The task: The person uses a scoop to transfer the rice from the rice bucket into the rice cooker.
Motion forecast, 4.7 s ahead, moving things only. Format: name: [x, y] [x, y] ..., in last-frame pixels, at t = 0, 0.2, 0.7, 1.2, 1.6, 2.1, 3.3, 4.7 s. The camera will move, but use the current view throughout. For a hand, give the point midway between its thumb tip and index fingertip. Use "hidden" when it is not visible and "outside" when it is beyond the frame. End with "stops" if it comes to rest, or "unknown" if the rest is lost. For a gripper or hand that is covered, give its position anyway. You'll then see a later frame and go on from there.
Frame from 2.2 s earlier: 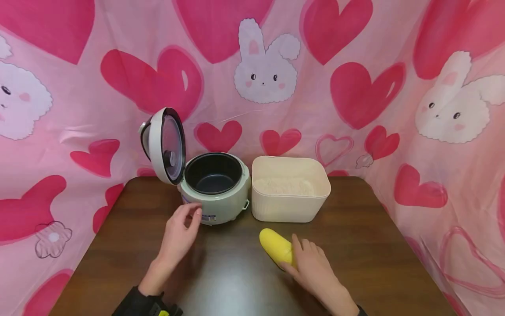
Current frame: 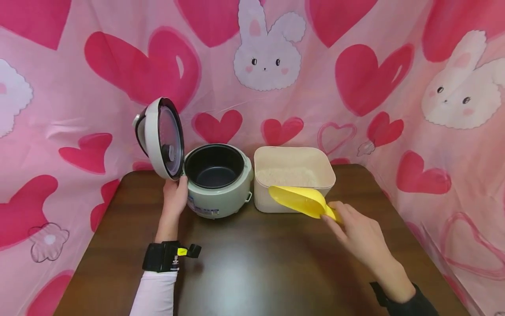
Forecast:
yellow plastic scoop: [305, 201] [309, 197] [319, 165] [318, 172] [308, 176] [294, 177] [297, 165] [250, 152]
right hand: [327, 217] [332, 212] [340, 168] [336, 171] [325, 174] [308, 176] [317, 170] [267, 144]

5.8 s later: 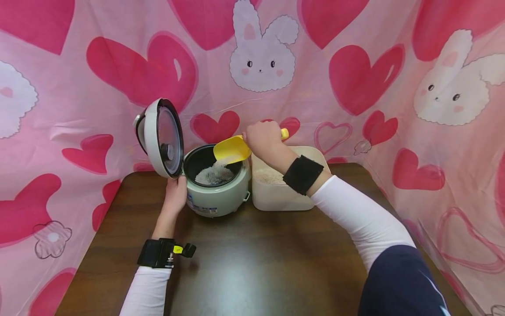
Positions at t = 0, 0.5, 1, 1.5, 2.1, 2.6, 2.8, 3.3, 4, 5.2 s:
yellow plastic scoop: [238, 148] [242, 147] [280, 146] [310, 163] [309, 169] [301, 172] [296, 172] [285, 174] [284, 172] [299, 159]
right hand: [250, 138] [259, 136] [303, 143] [329, 156] [326, 161] [315, 167] [309, 170] [300, 175] [297, 170] [316, 160]

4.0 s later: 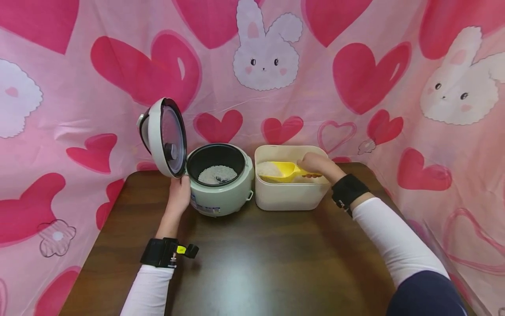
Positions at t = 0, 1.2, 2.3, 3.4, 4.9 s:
yellow plastic scoop: [287, 171] [302, 159] [251, 147] [241, 147] [253, 145]
right hand: [300, 170] [320, 160] [267, 140] [256, 133] [275, 141]

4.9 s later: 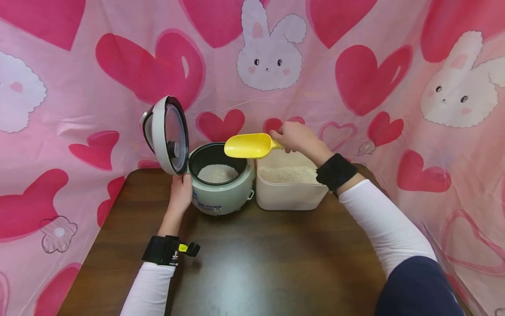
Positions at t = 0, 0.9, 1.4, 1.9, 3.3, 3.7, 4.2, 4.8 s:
yellow plastic scoop: [256, 145] [310, 158] [315, 165] [312, 168] [294, 173] [289, 173] [287, 173] [294, 166]
right hand: [277, 141] [333, 154] [332, 160] [326, 164] [306, 169] [300, 172] [301, 172] [311, 167]

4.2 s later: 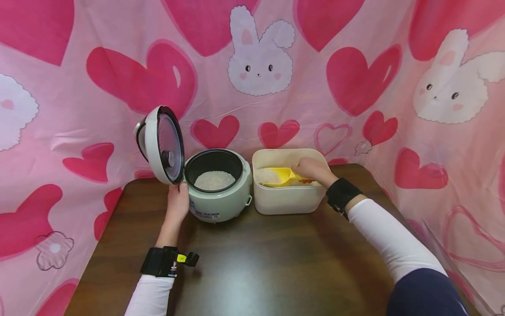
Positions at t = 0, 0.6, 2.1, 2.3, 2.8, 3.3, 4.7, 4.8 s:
yellow plastic scoop: [283, 176] [290, 169] [263, 155] [256, 152] [251, 149] [249, 148] [242, 151] [243, 152]
right hand: [297, 174] [306, 169] [279, 154] [274, 150] [267, 141] [265, 138] [262, 147] [264, 149]

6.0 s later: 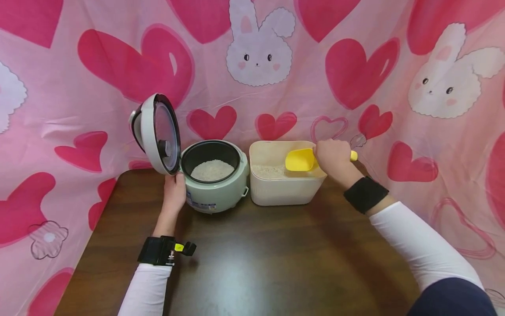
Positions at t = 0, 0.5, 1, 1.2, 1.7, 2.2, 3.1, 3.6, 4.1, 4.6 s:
yellow plastic scoop: [305, 160] [304, 160] [302, 165] [300, 165] [293, 168] [284, 169] [282, 167] [289, 158] [289, 153] [281, 149]
right hand: [321, 155] [318, 159] [314, 163] [312, 164] [304, 166] [295, 167] [294, 165] [305, 159] [305, 155] [297, 150]

